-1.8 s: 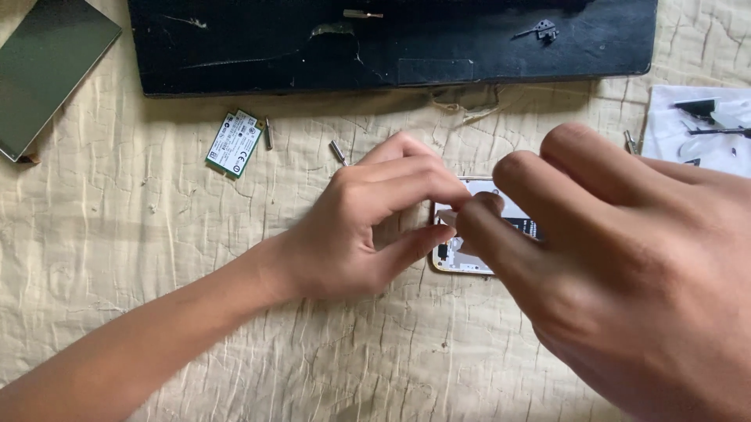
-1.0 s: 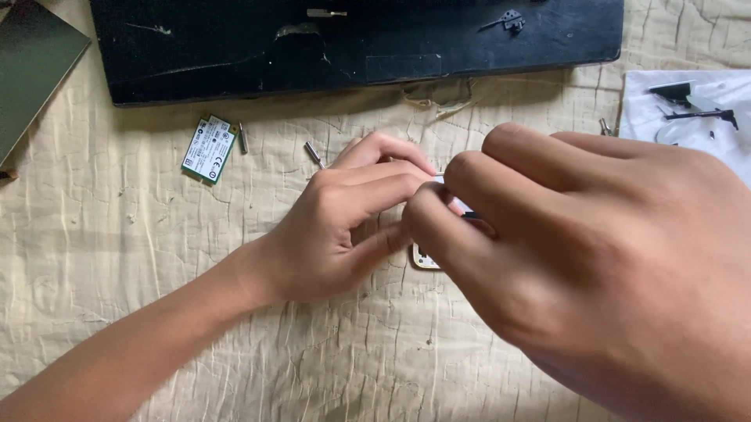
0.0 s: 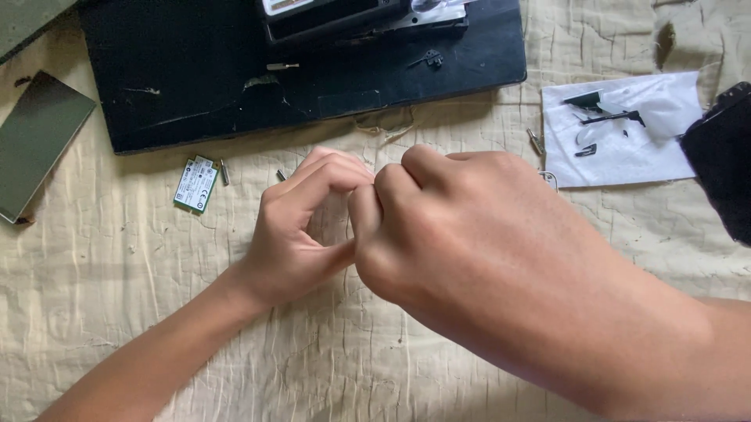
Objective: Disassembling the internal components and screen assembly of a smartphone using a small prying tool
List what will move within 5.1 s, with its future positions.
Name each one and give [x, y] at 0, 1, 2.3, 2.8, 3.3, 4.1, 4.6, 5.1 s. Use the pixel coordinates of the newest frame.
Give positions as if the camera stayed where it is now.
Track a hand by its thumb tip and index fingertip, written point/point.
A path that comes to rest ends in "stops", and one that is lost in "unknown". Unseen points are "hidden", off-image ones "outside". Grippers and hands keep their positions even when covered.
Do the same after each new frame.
opened Samsung phone chassis: [548, 181] [529, 194] [499, 233] [506, 253] [363, 283] [431, 241] [435, 241] [434, 247]
white pen-shaped prying tool: hidden hidden hidden hidden hidden [419, 180] [435, 167] [432, 173]
left hand: [390, 232]/[376, 204] [386, 231]/[378, 214] [352, 226]/[361, 193] [338, 238]/[353, 197] [338, 266]/[366, 196] [355, 208]/[380, 205] [355, 207]/[378, 198] [387, 214]/[385, 211]
right hand: [429, 198]/[426, 233] [403, 215]/[393, 228] [411, 241]/[376, 239] [399, 232]/[365, 213] [380, 224]/[334, 182] [413, 181]/[435, 186] [406, 186]/[475, 195] [381, 184]/[489, 214]

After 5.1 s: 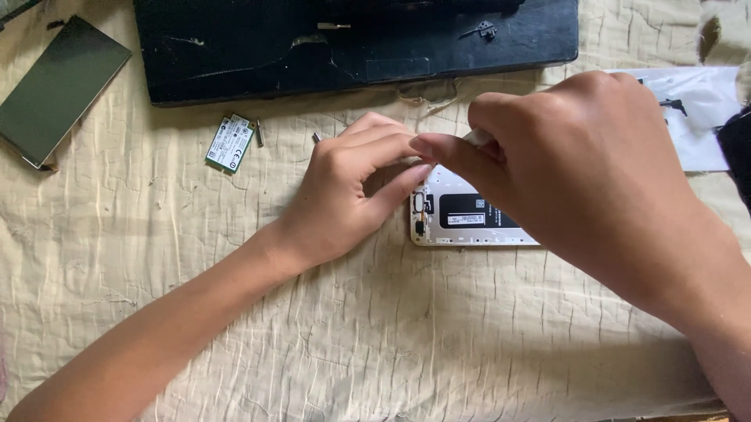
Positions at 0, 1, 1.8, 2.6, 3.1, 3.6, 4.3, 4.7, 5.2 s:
opened Samsung phone chassis: [475, 211] [469, 216] [462, 213] [452, 213] [435, 218] [458, 213] [440, 222] [442, 223] [506, 197]
white pen-shaped prying tool: [476, 138] [459, 144] hidden hidden hidden hidden hidden hidden [550, 162]
left hand: [432, 173]/[424, 175] [464, 165]/[453, 159] [453, 166]/[452, 156] [458, 162]/[443, 159] [458, 158]/[438, 152] [452, 159]/[453, 147] [449, 176]/[436, 147] [457, 179]/[441, 149] [467, 179]/[463, 137]
right hand: [421, 148]/[532, 182] [425, 143]/[510, 179] [517, 142]/[493, 158] [501, 149]/[469, 161] [492, 156]/[470, 153] [499, 144]/[480, 162] [472, 155]/[451, 144] [451, 149]/[449, 152] [548, 151]/[551, 174]

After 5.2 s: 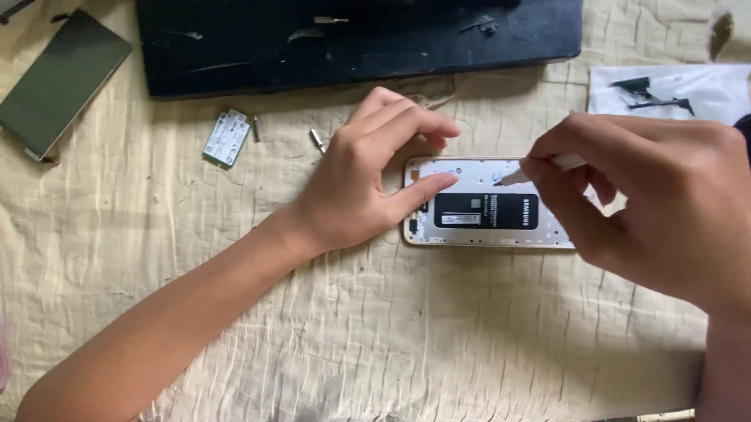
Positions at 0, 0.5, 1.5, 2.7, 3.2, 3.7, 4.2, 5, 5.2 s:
opened Samsung phone chassis: [495, 204] [503, 207] [497, 210] [492, 217] [470, 224] [496, 213] [487, 213] [495, 209] [496, 208]
white pen-shaped prying tool: [540, 169] [522, 171] hidden hidden [495, 170] [519, 155] [517, 157] [516, 159] [503, 163]
left hand: [457, 185]/[453, 142] [456, 178]/[455, 150] [458, 175]/[463, 144] [497, 177]/[486, 186] [483, 171]/[485, 186] [504, 189]/[500, 178] [491, 164]/[506, 174] [506, 179]/[498, 172] [492, 182]/[499, 165]
right hand: [539, 157]/[541, 181] [522, 168]/[544, 180] [567, 183]/[513, 192] [517, 160]/[518, 170] [492, 164]/[532, 195] [507, 158]/[527, 171] [495, 150]/[523, 160] [495, 154]/[523, 173] [482, 178]/[511, 164]

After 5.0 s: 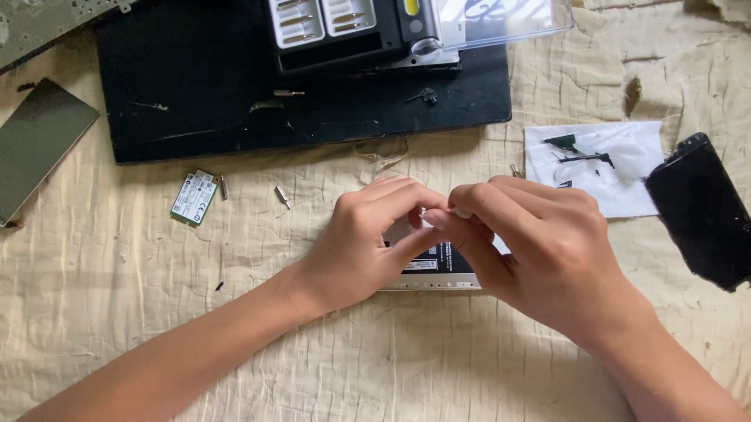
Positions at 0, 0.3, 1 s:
white pen-shaped prying tool: [460, 212] [449, 215] [494, 189]
left hand: [454, 229]/[448, 221] [443, 229]/[448, 215] [422, 194]/[438, 177]
right hand: [442, 208]/[467, 224] [432, 230]/[456, 216] [469, 183]/[496, 195]

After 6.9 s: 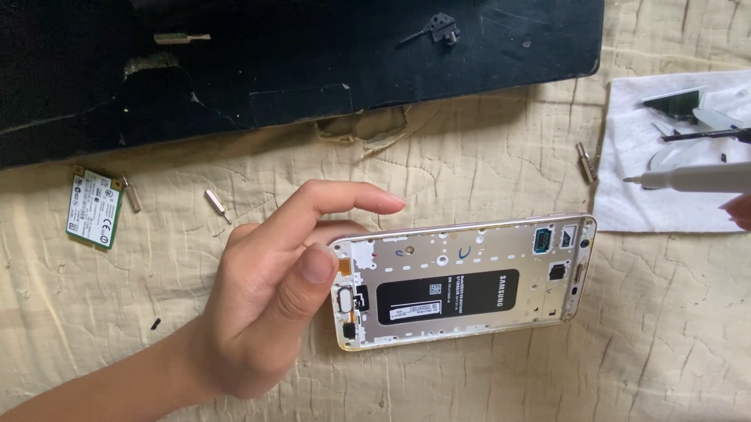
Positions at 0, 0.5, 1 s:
left hand: [327, 254]/[395, 201] [313, 261]/[394, 204] [328, 263]/[394, 203]

